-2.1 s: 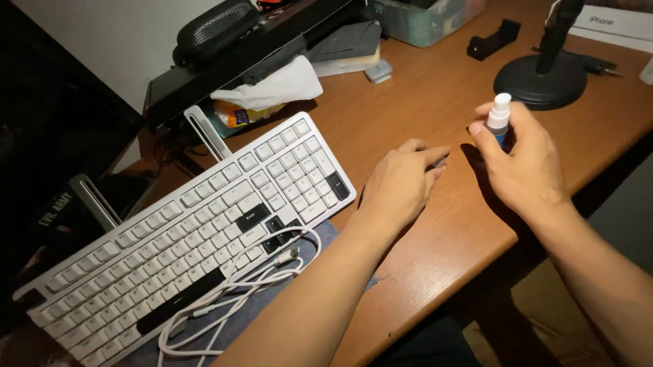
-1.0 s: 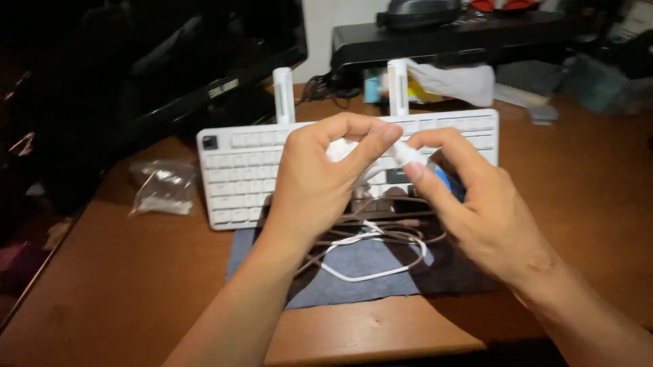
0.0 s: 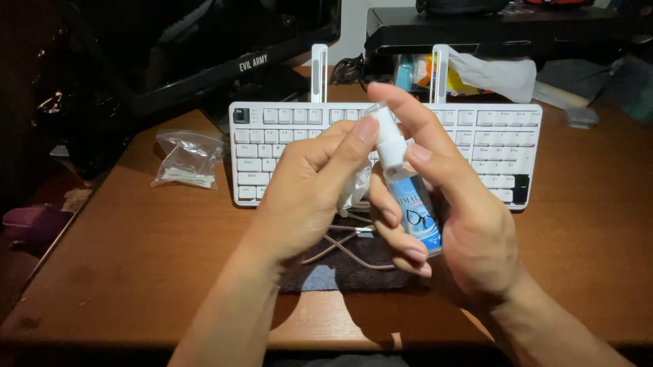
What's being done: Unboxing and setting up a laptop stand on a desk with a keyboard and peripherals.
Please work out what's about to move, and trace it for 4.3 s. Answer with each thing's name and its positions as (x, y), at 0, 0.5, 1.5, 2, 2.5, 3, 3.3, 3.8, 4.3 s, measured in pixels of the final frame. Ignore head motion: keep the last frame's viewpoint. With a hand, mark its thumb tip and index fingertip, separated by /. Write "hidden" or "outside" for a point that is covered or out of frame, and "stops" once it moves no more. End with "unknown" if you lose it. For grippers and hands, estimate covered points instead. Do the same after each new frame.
small blue spray bottle: (408, 192) (423, 191) (556, 147) (573, 146) stops
clear spray bottle cap: (381, 120) (406, 125) (583, 122) (592, 125) stops
crumpled white tissue: (354, 187) (341, 202) (312, 204) (296, 201) (294, 228) (289, 244) (284, 241) (334, 222) (327, 256)
white USB cable: (355, 236) (355, 236) (355, 236) (355, 236) (399, 227) (388, 249) (385, 250) (377, 272) (377, 272)
left hand: (365, 125)/(394, 165) (333, 133)/(383, 167) (310, 138)/(351, 168) (323, 173)/(330, 176) (323, 216)/(320, 204) (327, 240)/(318, 222) (317, 227)/(315, 218) (313, 193)/(333, 178) (264, 158)/(329, 132)
right hand: (423, 147)/(373, 90) (434, 141)/(396, 106) (551, 150)/(571, 136) (587, 159)/(632, 139) (487, 223)/(486, 210) (465, 236)/(467, 229) (465, 235)/(464, 226) (438, 234)/(423, 214) (348, 271)/(322, 221)

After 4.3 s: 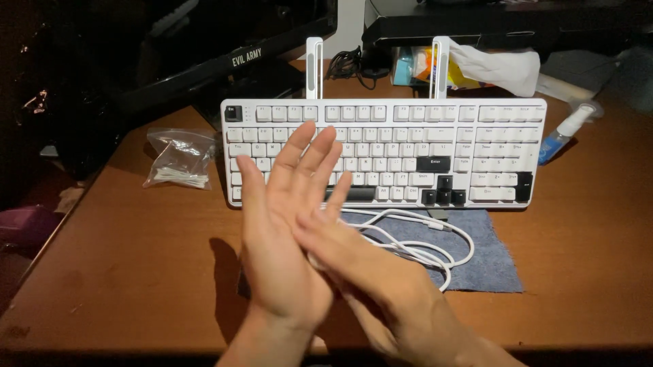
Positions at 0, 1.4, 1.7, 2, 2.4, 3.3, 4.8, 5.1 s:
crumpled white tissue: (315, 260) (416, 224) (464, 236) (468, 241) (485, 166) (485, 166) (459, 188) (455, 186)
clear zip bag of cotton swabs: (180, 159) (357, 195) (407, 202) (405, 207) (404, 214) (403, 202) (382, 220) (377, 218)
left hand: (243, 161)/(312, 128) (348, 159)/(316, 118) (367, 139)/(387, 149) (364, 138)/(383, 140) (385, 155)/(388, 144) (377, 170)/(384, 168) (379, 188)/(380, 182) (376, 182)/(377, 178)
right hand: (338, 274)/(308, 225) (363, 228)/(351, 204) (413, 232)/(398, 226) (417, 236)/(404, 237) (422, 170)/(415, 162) (425, 178)/(421, 172) (403, 192)/(401, 179) (403, 196)/(398, 182)

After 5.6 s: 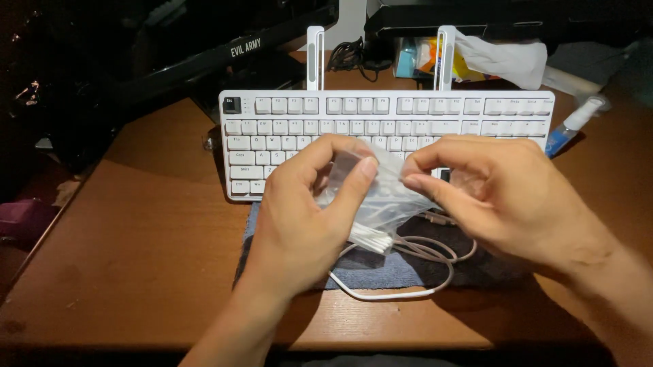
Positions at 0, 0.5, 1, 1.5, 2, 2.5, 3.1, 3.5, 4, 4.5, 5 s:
crumpled white tissue: (469, 182) (469, 186) (512, 170) (462, 205) (459, 211) (517, 211) (571, 207) (599, 206) (568, 103) (302, 72) (338, 83)
clear zip bag of cotton swabs: (377, 199) (367, 200) (394, 187) (405, 184) (370, 177) (183, 152) (190, 170) (142, 179) stops
left hand: (367, 165)/(370, 163) (365, 171)/(366, 171) (391, 223)/(388, 186) (403, 204)/(401, 198) (337, 161)/(349, 175) (149, 147)/(143, 147) (155, 166)/(110, 135) (162, 156)/(150, 134) (206, 101)/(205, 83) (195, 94)/(220, 102) (197, 97)/(220, 91)
right hand: (417, 185)/(410, 172) (421, 192)/(413, 184) (456, 165)/(446, 163) (424, 176)/(405, 190) (439, 173)/(408, 188) (525, 167)/(492, 187) (549, 190)/(542, 231) (598, 206)/(583, 201) (562, 106)/(585, 78) (316, 78)/(305, 56) (218, 95)/(216, 88)

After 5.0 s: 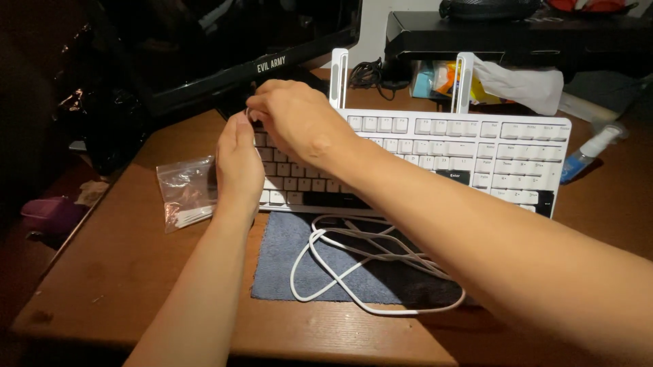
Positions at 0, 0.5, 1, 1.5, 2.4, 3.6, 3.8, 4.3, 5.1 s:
crumpled white tissue: (374, 105) (405, 115) (558, 107) (561, 196) (406, 211) (622, 227) outside (614, 222) (620, 232)
white USB cable: (372, 260) (372, 260) (372, 260) (372, 260) (372, 260) (372, 260) (372, 260) (372, 260) (389, 244)
left hand: (239, 116)/(258, 111) (241, 121)/(261, 114) (241, 121)/(263, 120) (242, 120)/(264, 117) (241, 117)/(269, 127) (262, 128)/(261, 113) (263, 128)/(263, 116) (262, 125)/(259, 111) (382, 313)/(390, 220)
right hand: (259, 115)/(257, 108) (416, 118)/(397, 105) (560, 113)/(547, 105) (573, 203)/(581, 188) (414, 228)/(407, 209) (639, 198)/(608, 222) outside/(648, 217) (592, 225)/(616, 206) (394, 305)/(398, 223)

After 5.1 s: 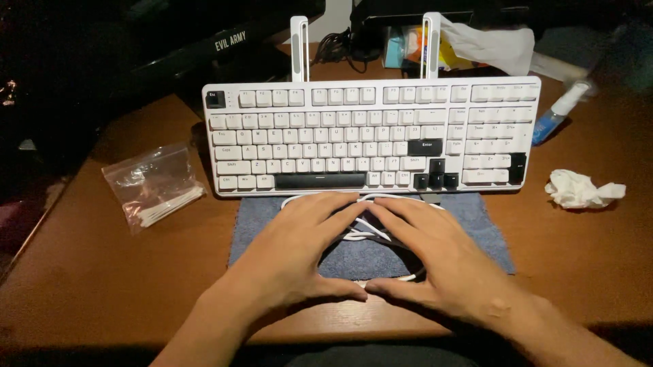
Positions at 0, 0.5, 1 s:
white USB cable: (362, 229) (367, 246) (370, 247)
left hand: (361, 299)/(362, 203) (359, 306)/(363, 219) (366, 298)/(369, 204)
right hand: (373, 289)/(370, 205) (383, 260)/(376, 238) (386, 222)/(392, 235)

